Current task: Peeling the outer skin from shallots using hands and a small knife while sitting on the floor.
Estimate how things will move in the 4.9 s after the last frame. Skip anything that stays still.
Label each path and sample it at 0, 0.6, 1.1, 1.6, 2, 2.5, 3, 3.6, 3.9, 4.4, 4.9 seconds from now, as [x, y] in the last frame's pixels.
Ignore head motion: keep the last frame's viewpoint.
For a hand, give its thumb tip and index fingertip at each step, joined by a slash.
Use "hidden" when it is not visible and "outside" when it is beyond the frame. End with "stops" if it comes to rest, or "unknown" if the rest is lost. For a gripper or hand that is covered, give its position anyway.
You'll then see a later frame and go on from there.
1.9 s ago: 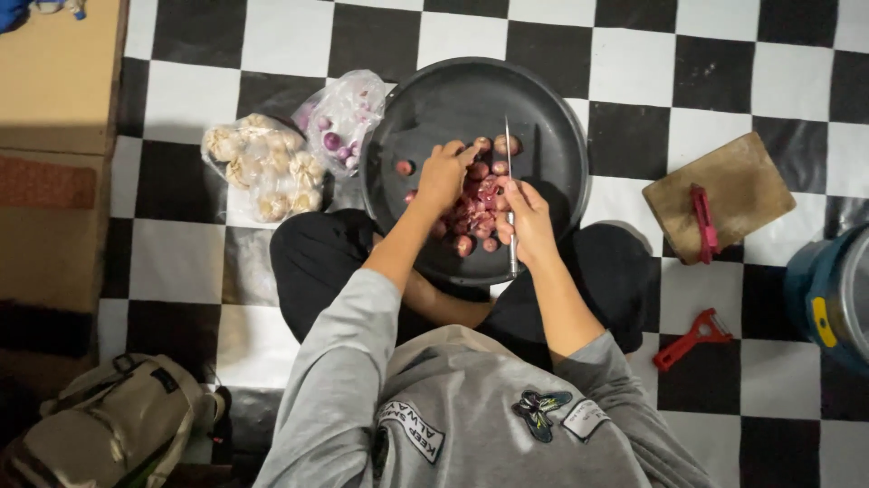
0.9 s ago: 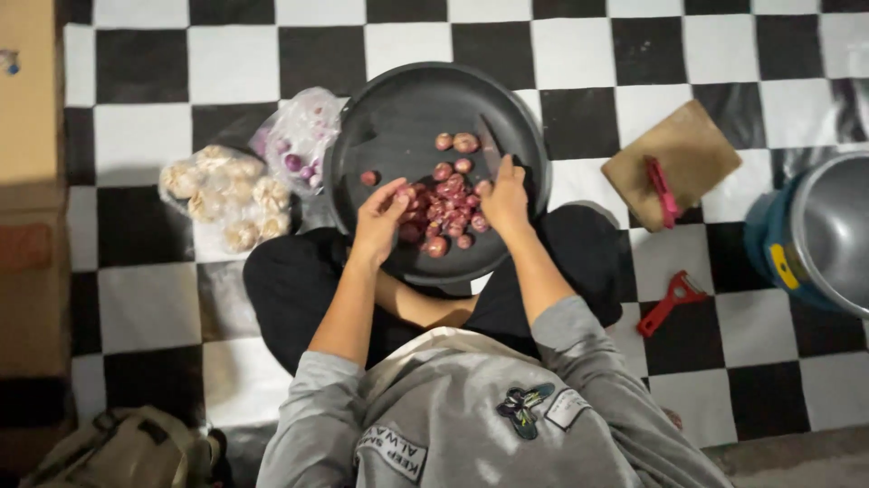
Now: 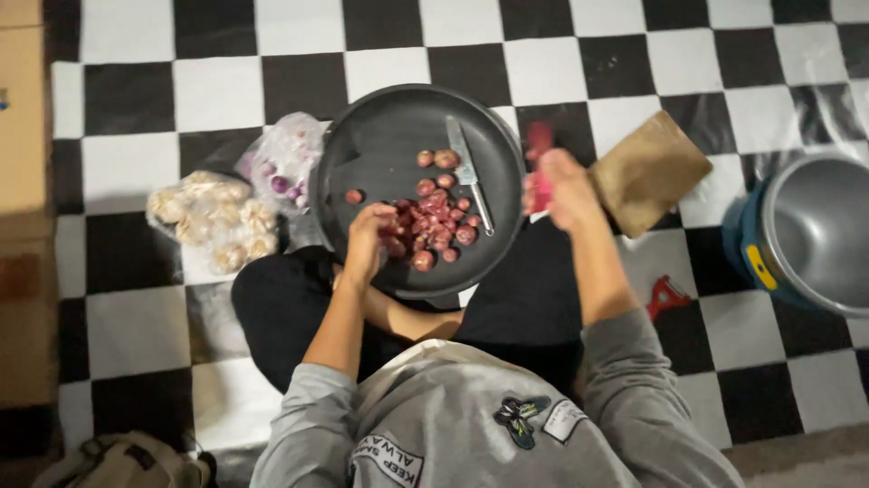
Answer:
small pink knife: [539, 171] [400, 206] [383, 225] [382, 235] [432, 241] [407, 243] [404, 239] [410, 236] [410, 237] [412, 236] [450, 238]
small purple shallot: [388, 220] hidden hidden hidden [391, 215] [397, 213] [398, 213] [403, 220] stops
left hand: [386, 218]/[390, 209] [389, 221]/[396, 204] [370, 198]/[370, 203] [377, 202]/[377, 212] [385, 215]/[385, 192] [397, 218]/[394, 201] [400, 222]/[395, 203] [407, 228]/[400, 208] [408, 227]/[401, 208] [407, 225]/[402, 209] [399, 219]/[400, 198]
right hand: [547, 156]/[536, 153] [425, 208]/[417, 218] [406, 228]/[398, 226] [399, 243]/[399, 246] [439, 224]/[426, 209] [410, 230]/[404, 206] [406, 234]/[401, 206] [408, 227]/[408, 216] [407, 227]/[408, 215] [411, 230]/[408, 216] [451, 191]/[444, 188]

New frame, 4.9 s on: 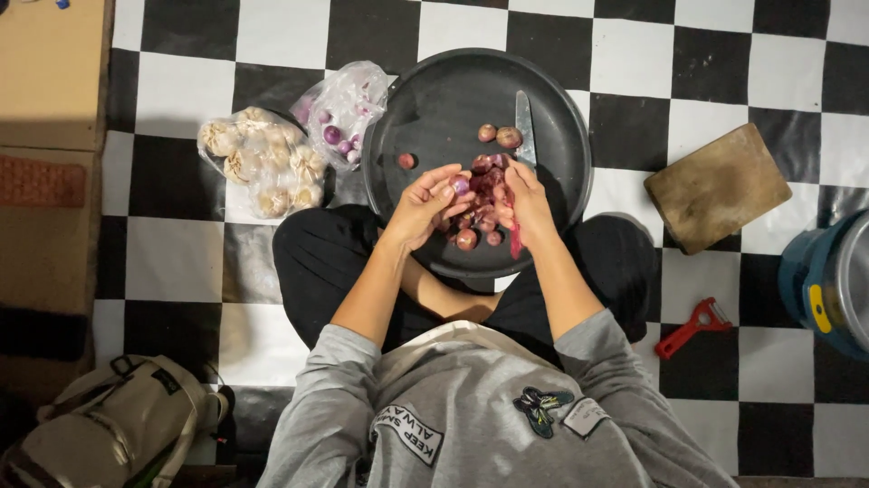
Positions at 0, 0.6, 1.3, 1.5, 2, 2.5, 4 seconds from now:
small pink knife: [512, 217] [486, 215] [474, 211] [473, 211] [492, 210] [475, 209] [486, 213]
right hand: [511, 167]/[503, 163] [469, 198]/[472, 182] [461, 205]/[464, 188] [459, 202]/[463, 191] [483, 193]/[485, 166] [459, 209]/[459, 176] [473, 193]/[479, 182]

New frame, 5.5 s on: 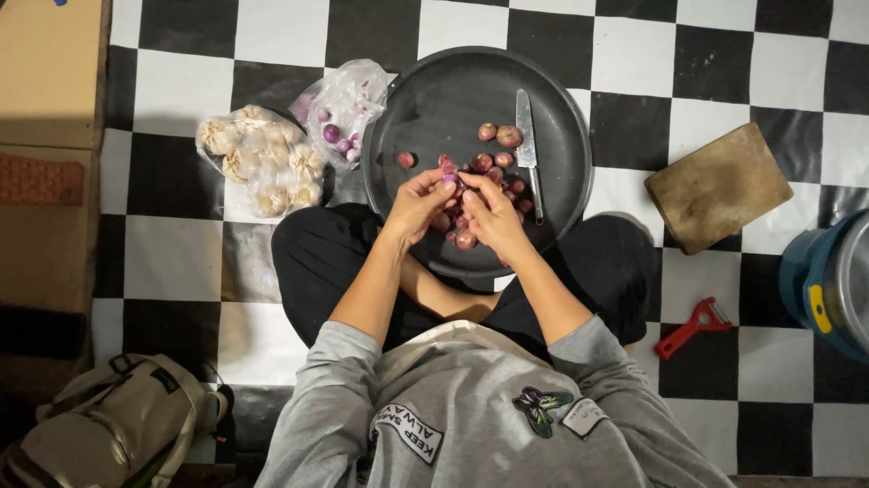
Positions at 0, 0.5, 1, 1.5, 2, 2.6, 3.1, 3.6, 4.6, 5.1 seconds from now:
small pink knife: [482, 221] [494, 208] [483, 211] [480, 213] [486, 221] [495, 220] [478, 207] [479, 207] [477, 208] [443, 196]
small purple shallot: [451, 179] [459, 182] [450, 180] [451, 181] [453, 180] [453, 178] [450, 172] [451, 175] [450, 178] [409, 172]
left hand: [454, 183]/[452, 173] [450, 186]/[451, 169] [447, 181]/[447, 166] [447, 182]/[445, 175] [447, 185]/[448, 173] [453, 185]/[453, 167] [448, 177]/[444, 161] [448, 178]/[450, 166] [448, 182]/[449, 173] [403, 178]/[403, 168]
right hand: [469, 194]/[461, 177] [490, 179]/[483, 162] [465, 201]/[466, 166] [471, 195]/[460, 175] [476, 190]/[465, 173] [491, 177]/[480, 160] [460, 200]/[464, 171] [466, 195]/[461, 172] [459, 200]/[454, 174] [425, 190]/[416, 170]

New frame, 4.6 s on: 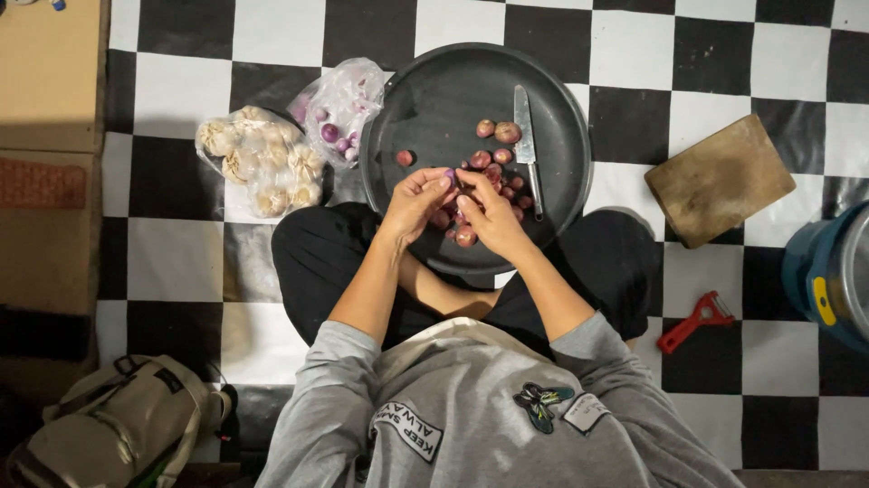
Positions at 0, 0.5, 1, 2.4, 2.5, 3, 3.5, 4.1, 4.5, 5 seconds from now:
small pink knife: [477, 207] [442, 196] [481, 206] hidden hidden hidden [484, 199] [471, 206] [467, 202] [462, 209]
small purple shallot: [449, 178] [408, 172] [454, 178] hidden hidden hidden hidden hidden hidden hidden
round reddish shallot: [485, 129] [485, 129] [485, 129] [485, 129] [485, 129] [484, 111] [430, 173] [428, 183] [426, 181] [433, 182]
left hand: [448, 182]/[448, 173] [403, 178]/[402, 168] [444, 181]/[447, 169] [386, 127]/[388, 124] [443, 132]/[444, 131] [470, 147]/[473, 115] [449, 189]/[436, 149] [438, 183]/[444, 169] [437, 187]/[438, 167] [445, 193]/[443, 167]
right hand: [458, 199]/[453, 174] [424, 190]/[415, 170] [467, 195]/[460, 173] [495, 175]/[499, 175] [495, 173]/[498, 167] [499, 174]/[508, 168] [480, 189]/[476, 159] [460, 200]/[452, 172] [453, 203]/[451, 171] [450, 211]/[455, 172]

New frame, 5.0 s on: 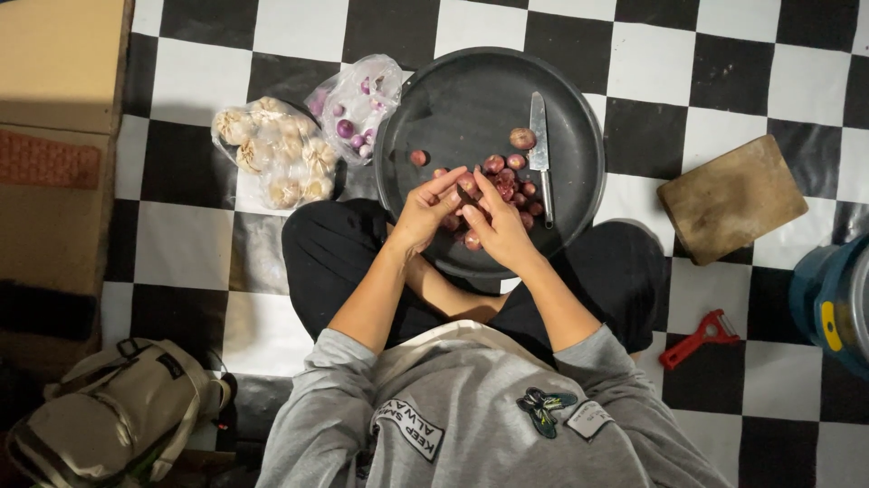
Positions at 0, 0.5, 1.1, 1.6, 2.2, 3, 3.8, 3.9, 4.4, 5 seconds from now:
right hand: [465, 212]/[472, 174] [466, 212]/[469, 175] [465, 211]/[470, 173] [468, 212]/[472, 180] [472, 212]/[473, 187] [485, 196]/[475, 185] [470, 209]/[484, 178] [469, 210]/[473, 177] [473, 202]/[468, 184] [473, 202]/[485, 182]

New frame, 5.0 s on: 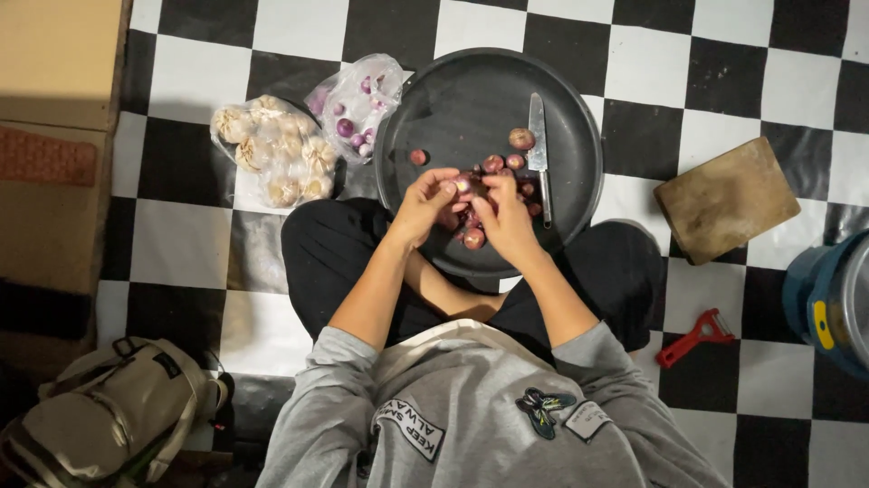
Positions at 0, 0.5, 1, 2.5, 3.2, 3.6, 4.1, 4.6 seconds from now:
small pink knife: [490, 209] [480, 209] [502, 223] [491, 213] [498, 218] [501, 211] [493, 212] [494, 218]
left hand: [451, 184]/[454, 169] [454, 185]/[457, 172] [452, 184]/[459, 169] [458, 188]/[461, 171] [461, 194]/[465, 170] [460, 201]/[457, 164] [459, 193]/[456, 164] [459, 193]/[458, 169]
right hand: [472, 201]/[484, 181] [468, 208]/[465, 183] [500, 177]/[490, 169] [480, 199]/[472, 173] [491, 185]/[478, 171] [498, 183]/[490, 165] [478, 202]/[485, 166] [484, 196]/[471, 177]

